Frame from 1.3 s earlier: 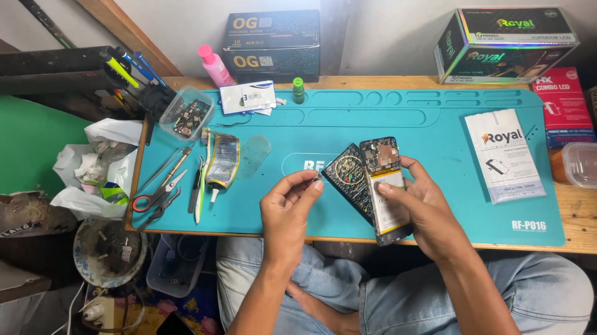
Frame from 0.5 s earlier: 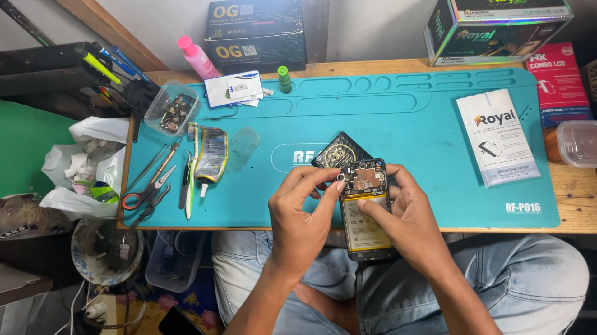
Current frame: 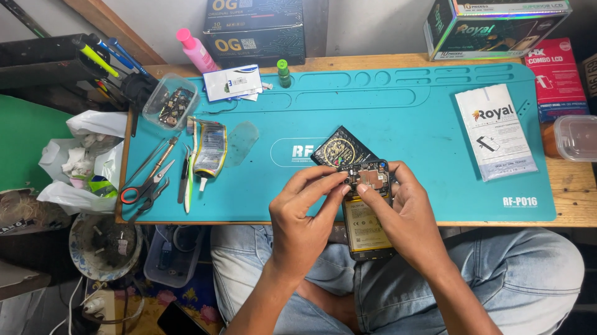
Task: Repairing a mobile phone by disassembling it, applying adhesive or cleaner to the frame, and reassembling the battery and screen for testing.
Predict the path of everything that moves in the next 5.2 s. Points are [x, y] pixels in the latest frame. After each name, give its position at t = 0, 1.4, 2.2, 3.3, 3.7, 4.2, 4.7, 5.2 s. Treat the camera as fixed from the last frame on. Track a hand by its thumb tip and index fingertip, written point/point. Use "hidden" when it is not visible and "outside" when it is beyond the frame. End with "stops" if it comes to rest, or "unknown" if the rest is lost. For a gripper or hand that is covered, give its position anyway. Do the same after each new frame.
opened smartphone with exposed battery: [369, 210] [375, 212] [385, 194] [385, 193] [385, 193] [387, 196] [372, 199] [367, 203]
left hand: [343, 184]/[346, 173] [352, 191]/[352, 186] [368, 176]/[364, 157] [364, 184]/[360, 158] [365, 187]/[362, 162] [366, 183]/[363, 158] [346, 174]/[347, 154] [344, 172]/[343, 155]
right hand: [362, 188]/[364, 171] [366, 186]/[370, 193] [377, 170]/[392, 182] [381, 178]/[385, 168] [380, 181]/[386, 172] [385, 177]/[388, 172] [371, 200]/[377, 145] [383, 191]/[376, 144]

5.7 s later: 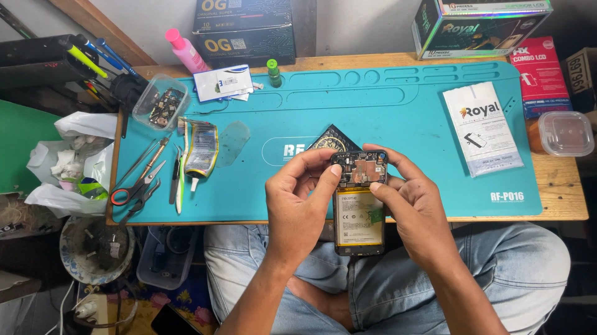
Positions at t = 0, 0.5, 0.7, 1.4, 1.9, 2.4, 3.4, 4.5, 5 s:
opened smartphone with exposed battery: [359, 203] [362, 202] [363, 203] [362, 206] [352, 201] [341, 196] [353, 187] [347, 175] [341, 156]
left hand: [336, 174]/[336, 155] [340, 178]/[340, 156] [341, 179]/[341, 158] [344, 171]/[345, 155] [321, 182]/[373, 185] [322, 182]/[352, 187] [365, 222]/[348, 157] [362, 201]/[342, 144] [368, 176]/[329, 127]
right hand: [376, 191]/[369, 148] [394, 175]/[371, 156] [396, 176]/[374, 158] [396, 173]/[375, 156] [368, 195]/[366, 157] [349, 206]/[342, 173] [382, 188]/[376, 192] [369, 184]/[368, 161] [358, 168]/[359, 150]

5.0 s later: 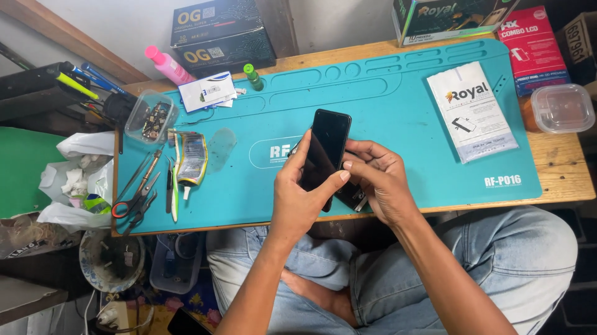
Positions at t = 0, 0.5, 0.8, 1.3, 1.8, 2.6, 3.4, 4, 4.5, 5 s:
opened smartphone with exposed battery: [326, 156] [324, 159] [325, 160] [326, 159] [326, 159] [325, 160] [326, 162] [326, 163] [325, 163] [339, 165]
left hand: [350, 175]/[311, 129] [351, 179]/[311, 131] [352, 178]/[311, 131] [352, 178]/[311, 131] [352, 177]/[312, 131] [350, 177]/[311, 132] [351, 177]/[308, 132] [351, 177]/[308, 132] [352, 178]/[309, 135] [312, 171]/[311, 141]
right hand: [344, 166]/[346, 148] [343, 167]/[345, 150] [346, 166]/[344, 150] [345, 168]/[346, 152] [345, 168]/[346, 151] [344, 169]/[345, 150] [346, 168]/[347, 151] [346, 169]/[348, 151] [346, 168]/[347, 151] [370, 150]/[358, 146]

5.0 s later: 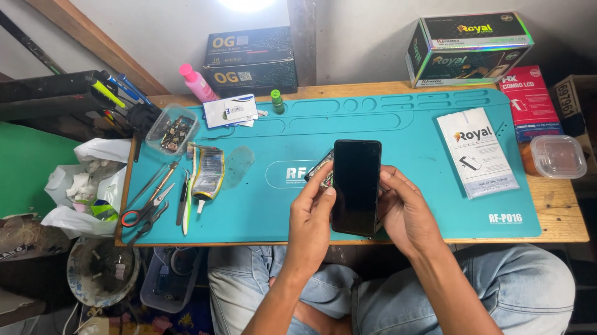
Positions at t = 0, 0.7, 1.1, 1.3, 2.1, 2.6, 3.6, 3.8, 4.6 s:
opened smartphone with exposed battery: [355, 188] [367, 190] [361, 199] [362, 205] [363, 206] [361, 201] [364, 195] [368, 196] [368, 203]
left hand: [331, 191]/[330, 163] [340, 203]/[338, 173] [321, 175]/[324, 167] [322, 170]/[326, 157] [327, 172]/[337, 162] [326, 176]/[334, 157] [349, 223]/[349, 189] [353, 225]/[353, 191] [352, 228]/[353, 195]
right hand: [385, 176]/[373, 171] [397, 178]/[376, 164] [384, 179]/[363, 162] [387, 181]/[358, 174] [388, 181]/[357, 174] [389, 187]/[353, 172] [376, 197]/[383, 160] [382, 192]/[383, 163] [381, 197]/[383, 170]

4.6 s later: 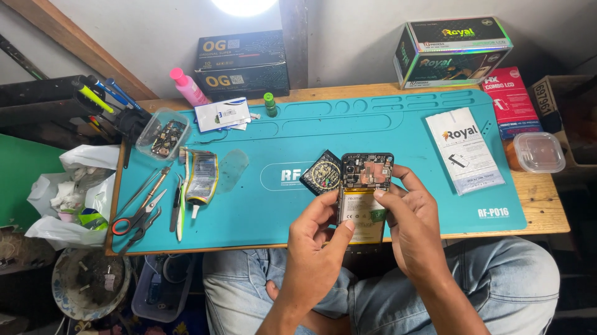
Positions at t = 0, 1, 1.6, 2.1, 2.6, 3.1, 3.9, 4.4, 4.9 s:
opened smartphone with exposed battery: [364, 202] [349, 199] [349, 202] [346, 202] [358, 185] [351, 209] [352, 189] [326, 200] [330, 205]
left hand: [349, 227]/[350, 194] [324, 188]/[317, 160] [323, 179]/[328, 160] [320, 176]/[328, 157] [339, 213]/[327, 180] [382, 215]/[350, 146] [364, 240]/[313, 178] [325, 222]/[337, 180] [319, 226]/[344, 193]
right hand: [377, 196]/[378, 169] [381, 198]/[357, 176] [379, 199]/[354, 179] [374, 204]/[348, 183] [390, 188]/[371, 169] [382, 201]/[354, 210] [396, 189]/[368, 175] [352, 215]/[340, 182] [345, 218]/[332, 183]

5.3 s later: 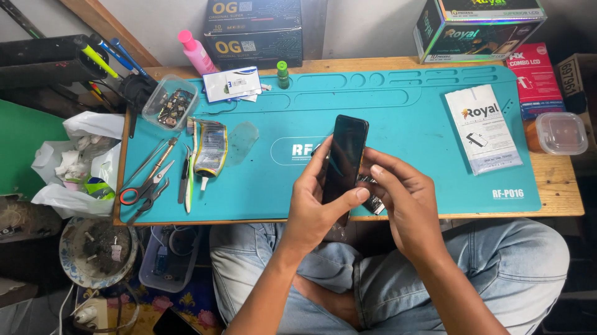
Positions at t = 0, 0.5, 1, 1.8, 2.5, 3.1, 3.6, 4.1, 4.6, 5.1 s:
opened smartphone with exposed battery: [344, 167] [341, 149] [342, 150] [343, 150] [343, 150] [343, 150] [344, 151] stops
left hand: [361, 197]/[340, 138] [365, 176]/[326, 119] [364, 176]/[329, 120] [364, 175]/[328, 119] [364, 174]/[330, 120] [364, 175]/[328, 120] [363, 175]/[329, 121] [363, 175]/[328, 121] [363, 175]/[328, 121] [328, 159]/[325, 129]
right hand: [376, 173]/[365, 153] [368, 158]/[363, 143] [361, 165]/[363, 147] [362, 163]/[363, 149] [362, 163]/[364, 147] [362, 163]/[363, 147] [362, 163]/[364, 148] [362, 164]/[364, 148] [362, 164]/[363, 147] [368, 156]/[366, 140]

